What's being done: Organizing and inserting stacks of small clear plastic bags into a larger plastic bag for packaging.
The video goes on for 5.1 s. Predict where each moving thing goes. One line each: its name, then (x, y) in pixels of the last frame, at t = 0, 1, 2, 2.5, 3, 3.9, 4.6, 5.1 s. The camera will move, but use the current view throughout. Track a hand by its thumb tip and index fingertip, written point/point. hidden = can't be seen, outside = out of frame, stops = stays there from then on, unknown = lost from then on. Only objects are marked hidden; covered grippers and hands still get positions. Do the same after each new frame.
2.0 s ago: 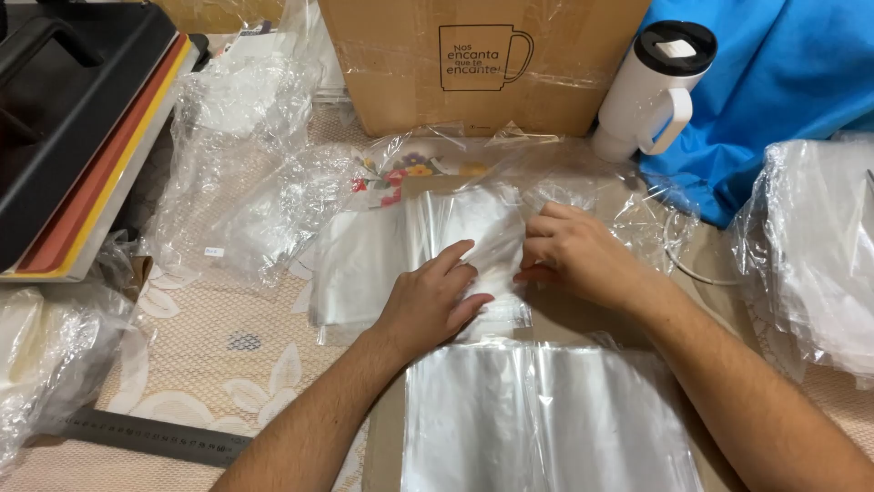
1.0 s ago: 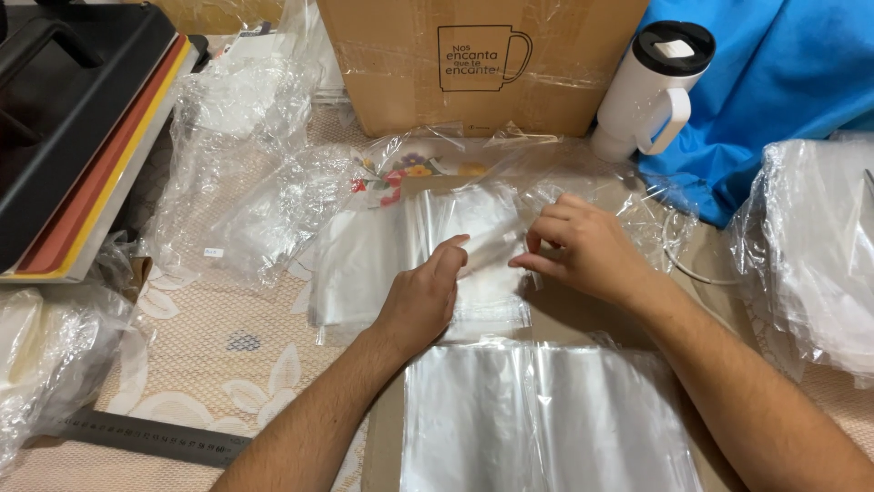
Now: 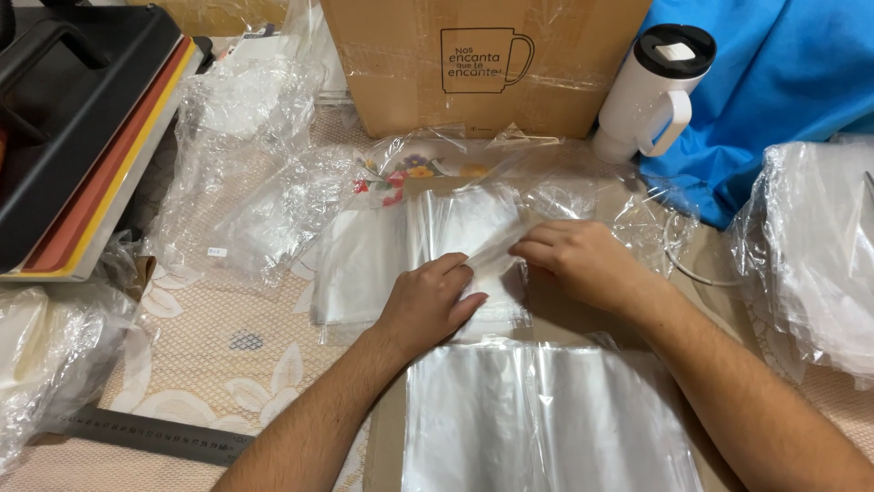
thin bunch of small clear plastic bags: (489, 246) (478, 238) (478, 233) (487, 249) (479, 231) (479, 240) (480, 238) (490, 249)
left hand: (481, 298)/(471, 279) (448, 284)/(452, 286) (444, 270)/(459, 256) (469, 290)/(470, 276) (446, 273)/(461, 264) (453, 281)/(459, 281) (456, 278)/(464, 270) (493, 319)/(492, 251)
right hand: (527, 256)/(521, 257) (508, 286)/(502, 284) (511, 286)/(508, 282) (515, 270)/(521, 266) (512, 283)/(515, 275) (513, 281)/(515, 274) (519, 244)/(527, 254) (485, 230)/(485, 234)

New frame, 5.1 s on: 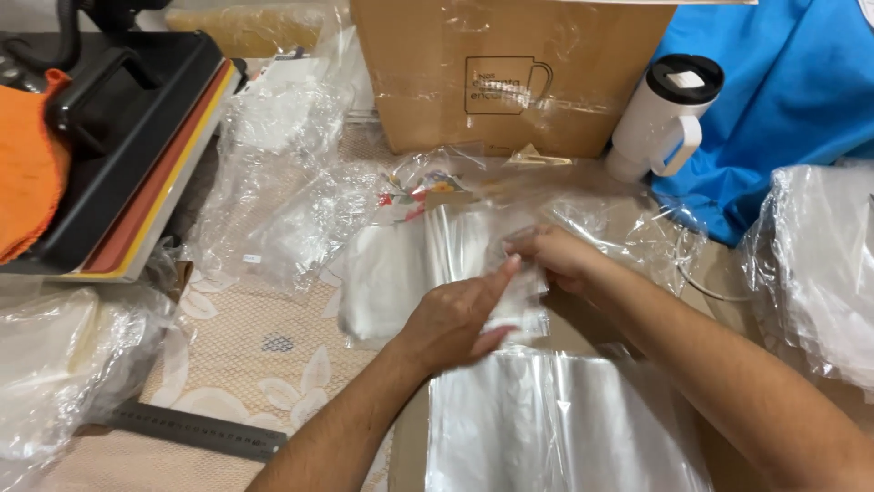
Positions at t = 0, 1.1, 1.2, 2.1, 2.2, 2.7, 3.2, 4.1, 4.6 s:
thick stack of small clear plastic bags: (557, 428) (557, 428) (557, 428) (556, 438) (555, 435) (553, 438) (550, 435) (525, 396) (521, 342)
thin bunch of small clear plastic bags: (508, 260) (601, 430) (597, 434) hidden hidden hidden hidden hidden hidden
left hand: (512, 326)/(512, 261) (520, 381)/(529, 351) (523, 382)/(531, 357) (607, 410)/(567, 370) (613, 392)/(559, 351) (614, 393)/(565, 361) (567, 401)/(563, 361) (520, 352)/(504, 296) (497, 316)/(493, 273)
right hand: (503, 242)/(502, 246) (677, 459)/(643, 426) (682, 464)/(665, 397) outside/(558, 477) outside/(558, 475) outside/(549, 467) outside/(548, 464) (629, 470)/(579, 412) (687, 401)/(662, 381)

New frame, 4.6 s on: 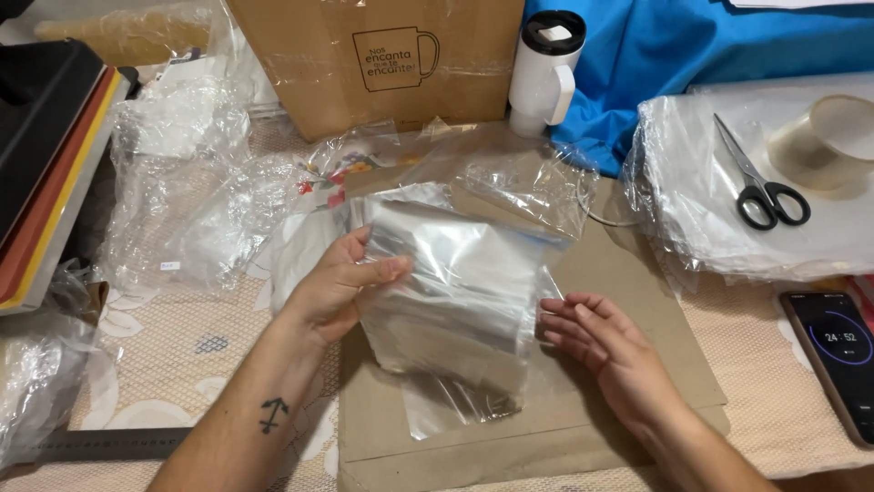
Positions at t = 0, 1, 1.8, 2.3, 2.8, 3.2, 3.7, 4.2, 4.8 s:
thick stack of small clear plastic bags: (451, 298) (502, 310) (617, 325) (670, 322) (721, 319) (644, 308) (560, 341) (545, 326) (545, 328)
single small clear plastic bag: (464, 407) (464, 407) (464, 407) (511, 341) (489, 358) (441, 304) (550, 334) hidden hidden
left hand: (405, 268)/(401, 233) (472, 262)/(459, 241) (526, 222)/(540, 233) (502, 340)/(495, 280) (494, 335)/(499, 302) (385, 319)/(401, 274) (546, 281)/(527, 185) (524, 267)/(460, 208) (536, 263)/(463, 215)
right hand: (581, 312)/(564, 301) (538, 295)/(523, 287) (630, 310)/(618, 299) unknown

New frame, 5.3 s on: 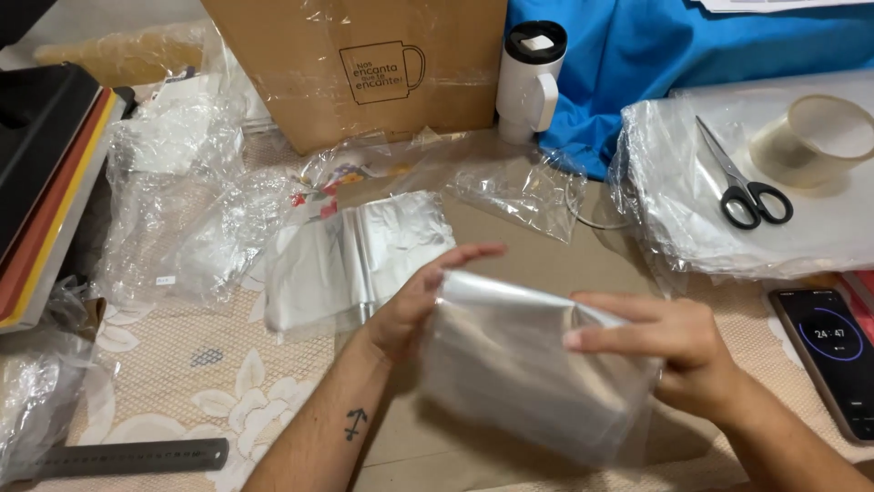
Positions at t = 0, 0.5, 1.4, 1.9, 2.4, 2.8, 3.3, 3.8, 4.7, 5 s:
thick stack of small clear plastic bags: (539, 366) (511, 289) (490, 300) (543, 310) (524, 329) (524, 332) (528, 319) (513, 308) (506, 315) (502, 319)
left hand: (444, 276)/(504, 249) (455, 294)/(487, 279) (478, 305)/(475, 275) (516, 333)/(511, 311) (490, 359)/(483, 294) (505, 361)/(497, 309) (502, 337)/(500, 307) (469, 300)/(483, 282) (441, 293)/(467, 287) (432, 277)/(432, 290)
right hand: (597, 361)/(581, 343) (544, 308)/(557, 289) (556, 361)/(536, 267) (534, 345)/(522, 326) (540, 375)/(547, 316) (518, 362)/(520, 322) (525, 351)/(521, 334) (505, 294)/(515, 297) (529, 302)/(523, 295) (521, 319)/(521, 304)

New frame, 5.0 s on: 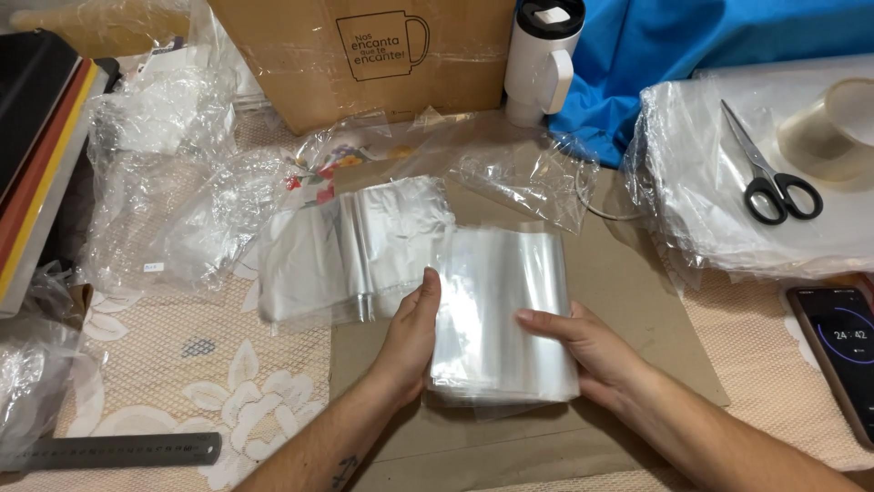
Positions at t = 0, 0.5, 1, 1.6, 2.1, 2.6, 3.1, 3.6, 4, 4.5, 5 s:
thick stack of small clear plastic bags: (503, 317) (510, 320) (513, 317) (513, 318) (514, 298) (546, 292) (526, 318) (523, 321) (518, 329) (523, 325) (527, 329)
left hand: (429, 272)/(430, 283) (447, 287)/(435, 306) (441, 277)/(439, 294) (479, 300)/(479, 304) (488, 302)/(425, 240) (518, 330)/(517, 313) (506, 350)/(500, 309) (501, 347)/(501, 326) (498, 352)/(500, 315) (496, 348)/(496, 331) (503, 361)/(502, 341)
right hand: (523, 319)/(523, 300) (537, 324)/(529, 305) (538, 328)/(539, 305) (535, 322)/(523, 299) (515, 304)/(532, 282) (525, 319)/(531, 310) (515, 359)/(510, 319) (581, 411)/(698, 257) (519, 424)/(532, 303) (559, 397)/(689, 300) (551, 396)/(593, 318)

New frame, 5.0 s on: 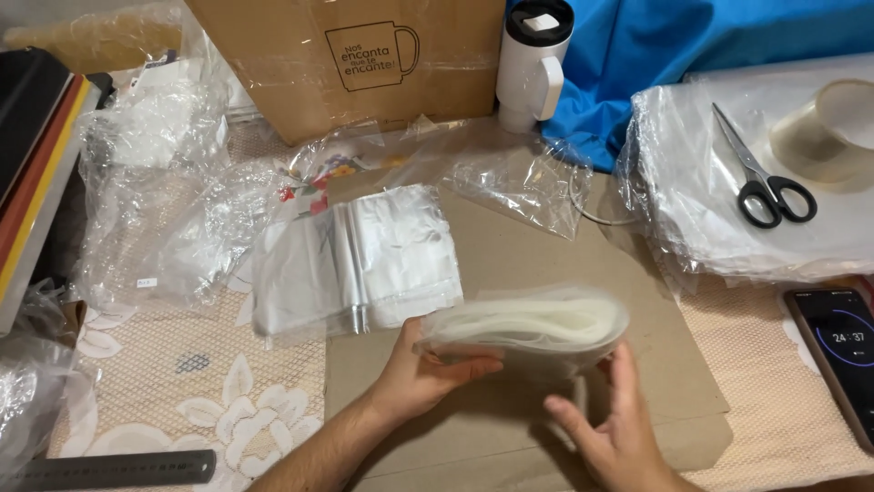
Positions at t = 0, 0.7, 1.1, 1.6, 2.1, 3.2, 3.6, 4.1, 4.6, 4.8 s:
thick stack of small clear plastic bags: (524, 333) (525, 319) (509, 295) (500, 302) (501, 310) (510, 309) (496, 271) (511, 257) (614, 195) (600, 206)
left hand: (500, 366)/(499, 346) (500, 347)/(487, 276) (502, 305)/(499, 295) (486, 292)/(488, 278) (492, 302)/(474, 287) (479, 263)/(484, 275) (491, 271)/(469, 259) (508, 261)/(483, 249) (423, 199)/(414, 173) (419, 184)/(412, 175)
right hand: (550, 400)/(590, 321) (520, 356)/(520, 309) (497, 302)/(508, 287) (504, 289)/(507, 284) (500, 301)/(509, 293) (504, 301)/(516, 284) (568, 235)/(519, 243) (535, 253)/(535, 233) (624, 225)/(626, 225) (613, 229)/(615, 233)

